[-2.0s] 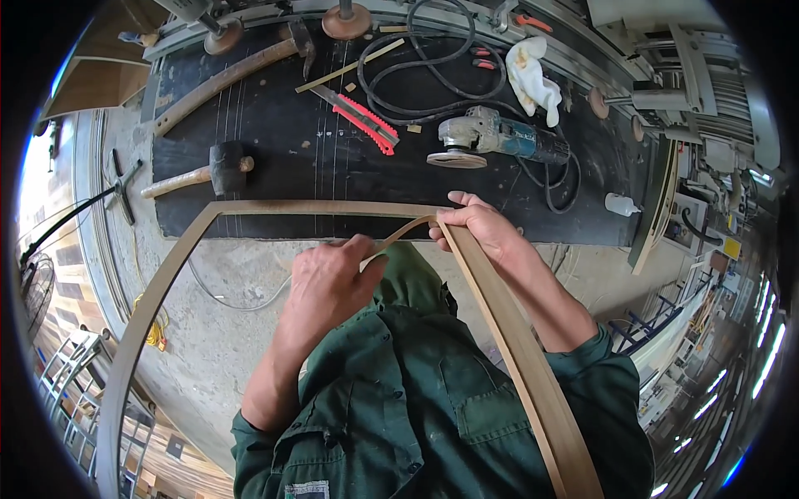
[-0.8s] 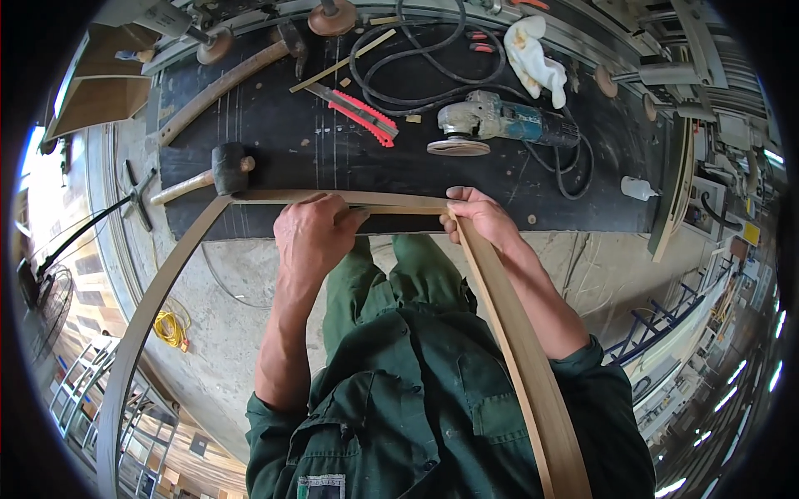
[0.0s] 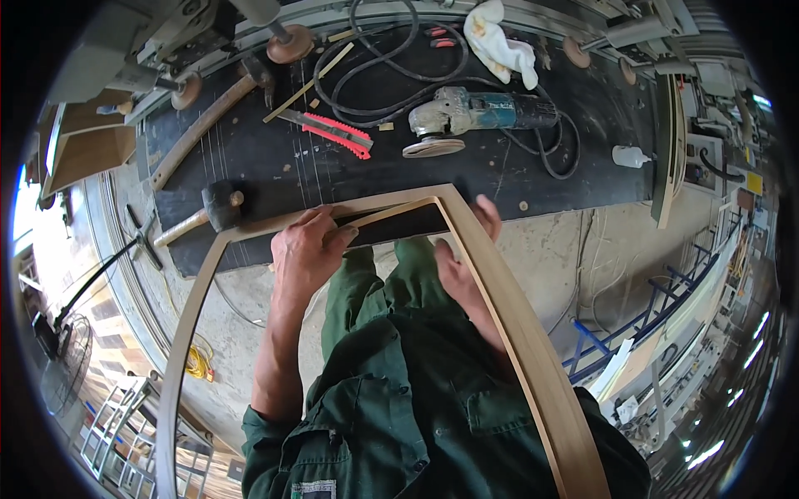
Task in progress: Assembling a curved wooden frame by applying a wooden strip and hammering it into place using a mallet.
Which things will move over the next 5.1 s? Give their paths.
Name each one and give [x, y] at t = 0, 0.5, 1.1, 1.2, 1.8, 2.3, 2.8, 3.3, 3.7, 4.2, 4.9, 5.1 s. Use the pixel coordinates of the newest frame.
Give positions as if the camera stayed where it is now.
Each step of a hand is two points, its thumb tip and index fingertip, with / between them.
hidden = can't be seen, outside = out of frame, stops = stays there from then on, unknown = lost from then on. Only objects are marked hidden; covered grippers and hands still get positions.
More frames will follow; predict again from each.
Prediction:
large rectangular wooden frame: [356, 207] [353, 225] [349, 228] [351, 228] [346, 230] [345, 230] [346, 228] [347, 225] [358, 220] stops
thin flexible wooden edging strip: [387, 213] [384, 231] [380, 240] [380, 244] [375, 240] [372, 237] [374, 235] [375, 224] [369, 220] [381, 219] [374, 218] [371, 221]
left hand: [346, 234]/[332, 221] [351, 246]/[337, 232] [348, 252]/[335, 237] [350, 262]/[339, 250] [337, 249]/[320, 253] [339, 240]/[320, 245] [332, 233]/[311, 231] [327, 231]/[319, 230] [340, 223]/[318, 226] [339, 221]/[318, 224] [343, 222]/[326, 224] [341, 224]/[327, 223]
right hand: [446, 229]/[464, 205] [437, 219]/[467, 209] [437, 235]/[456, 230] [438, 235]/[452, 232] [437, 232]/[453, 234] [438, 233]/[463, 234] [437, 235]/[454, 233] [434, 224]/[461, 216] [399, 214]/[459, 210] [429, 213]/[456, 208] [406, 212]/[461, 202] [428, 238]/[459, 219]

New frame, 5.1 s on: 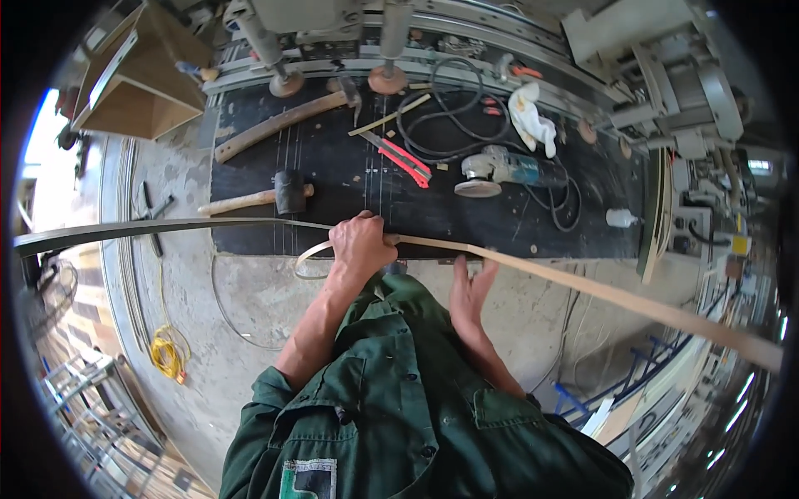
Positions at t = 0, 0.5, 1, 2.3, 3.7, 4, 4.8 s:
large rectangular wooden frame: [402, 238] [404, 240] [375, 237] [354, 234] [397, 235] [404, 242] [422, 245]
thin flexible wooden edging strip: [415, 241] [319, 251] [365, 247] [344, 235] [313, 233] [284, 252] [287, 237]
left hand: [388, 238]/[376, 235] [386, 247]/[379, 240] [323, 255]/[311, 258] [308, 240]/[301, 236] [300, 242]/[295, 240] [267, 286]/[255, 293] [248, 274]/[230, 260]
right hand: [456, 264]/[482, 253] [412, 240]/[419, 240] [410, 240]/[416, 241] [362, 234]/[377, 234] [319, 231]/[328, 229] [325, 232]/[336, 231] [342, 236]/[352, 233]

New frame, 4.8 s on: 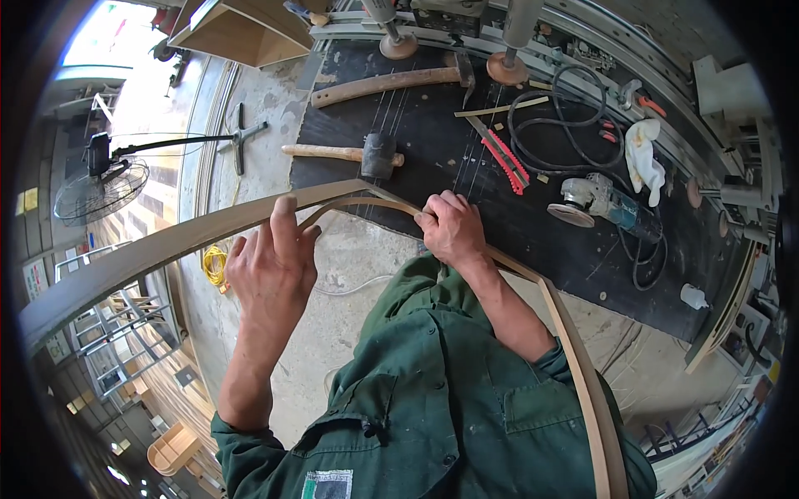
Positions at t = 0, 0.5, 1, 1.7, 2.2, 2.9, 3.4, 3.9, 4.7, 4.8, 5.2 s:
large rectangular wooden frame: [494, 253] [478, 243] [481, 248] [468, 232] [463, 227] [465, 223] [469, 224] [467, 224] stops
thin flexible wooden edging strip: [362, 201] [354, 194] [380, 198] [369, 196] [372, 206] [375, 203] stops
left hand: [309, 228]/[293, 211] [313, 227]/[301, 197] [351, 250]/[356, 224] [349, 231]/[345, 230] [387, 243]/[383, 239] [395, 239]/[390, 231] [397, 230]/[390, 220] [406, 223]/[374, 188] [408, 227]/[388, 208] [408, 231]/[396, 217] [408, 228]/[396, 219]
right hand: [420, 214]/[431, 215] [403, 202]/[412, 202] [404, 202]/[412, 202] [396, 208]/[395, 197] [387, 199]/[392, 197] [380, 196]/[396, 199] stops

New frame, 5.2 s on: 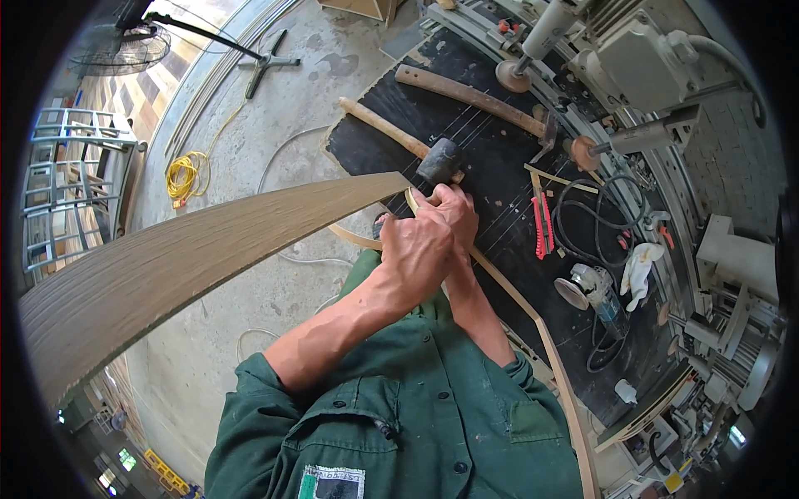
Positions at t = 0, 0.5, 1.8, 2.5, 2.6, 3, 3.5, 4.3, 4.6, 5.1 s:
large rectangular wooden frame: [481, 258] [478, 257] [497, 260] [480, 263] [477, 264] [455, 242] [428, 240] [580, 383] [604, 374] [511, 292]
thin flexible wooden edging strip: [412, 200] [406, 200] [388, 212] [476, 333] [463, 315] [486, 363] [510, 355] [532, 347] [556, 364] [553, 367]
left hand: [435, 246]/[428, 233] [423, 241]/[418, 230] [367, 208]/[346, 195] [415, 306]/[419, 278] [391, 296]/[396, 274] [414, 328]/[432, 316] [446, 337]/[449, 321] [454, 320]/[485, 295] [491, 360]/[493, 341] [513, 369]/[513, 359]
right hand: [411, 196]/[431, 211] [407, 195]/[428, 208] [525, 398]/[580, 394] unknown

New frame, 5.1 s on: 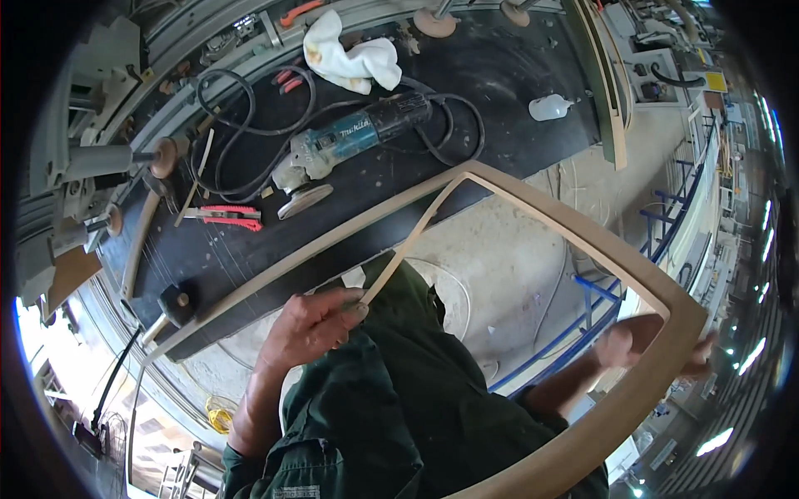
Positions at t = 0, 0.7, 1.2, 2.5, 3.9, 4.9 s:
large rectangular wooden frame: [312, 248] [319, 250] [315, 253] [304, 262] [327, 252] [288, 271]
thin flexible wooden edging strip: [406, 246] [433, 240] [445, 223] [450, 224] [425, 232] [415, 223]
left hand: [357, 319]/[359, 301] [408, 282]/[393, 291] [426, 264]/[417, 270] [432, 252]/[412, 262] [388, 260]/[366, 275] [371, 246]/[348, 260]
right hand: [670, 358]/[710, 374] [467, 201]/[466, 186] [476, 200]/[474, 191] [472, 206]/[478, 199] [475, 201]/[500, 193] [475, 201]/[497, 192]

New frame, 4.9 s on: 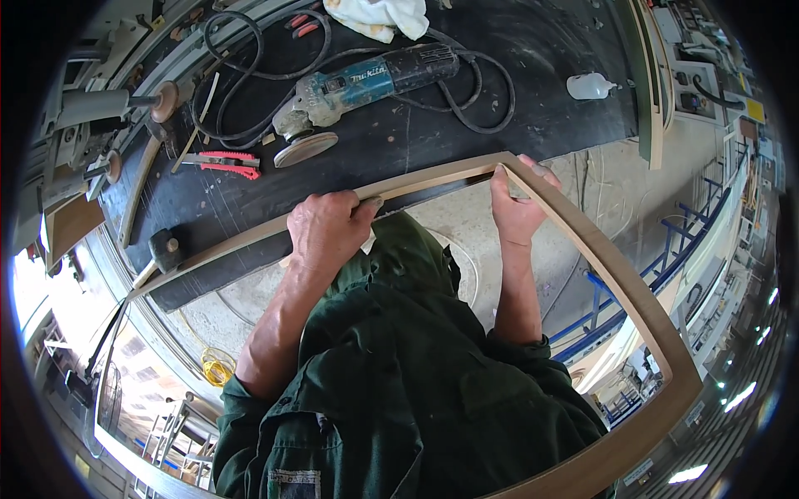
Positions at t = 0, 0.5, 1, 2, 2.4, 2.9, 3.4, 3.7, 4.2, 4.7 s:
thin flexible wooden edging strip: [427, 183] [427, 182] [425, 183] [419, 179] [397, 186] [298, 253] [331, 221] [323, 215] [319, 214] [325, 211]
left hand: [374, 204]/[348, 217] [372, 204]/[346, 216] [370, 202]/[346, 211] [367, 201]/[344, 208] [372, 197]/[350, 204] [379, 199]/[361, 204] [295, 247]/[275, 260] [274, 240]/[261, 252] [276, 234]/[261, 244] [272, 232]/[257, 245]
right hand: [498, 168]/[524, 161] [493, 169]/[520, 163] [492, 170]/[517, 158] [475, 161]/[503, 150] [414, 203]/[431, 184] [398, 195]/[401, 185] stops

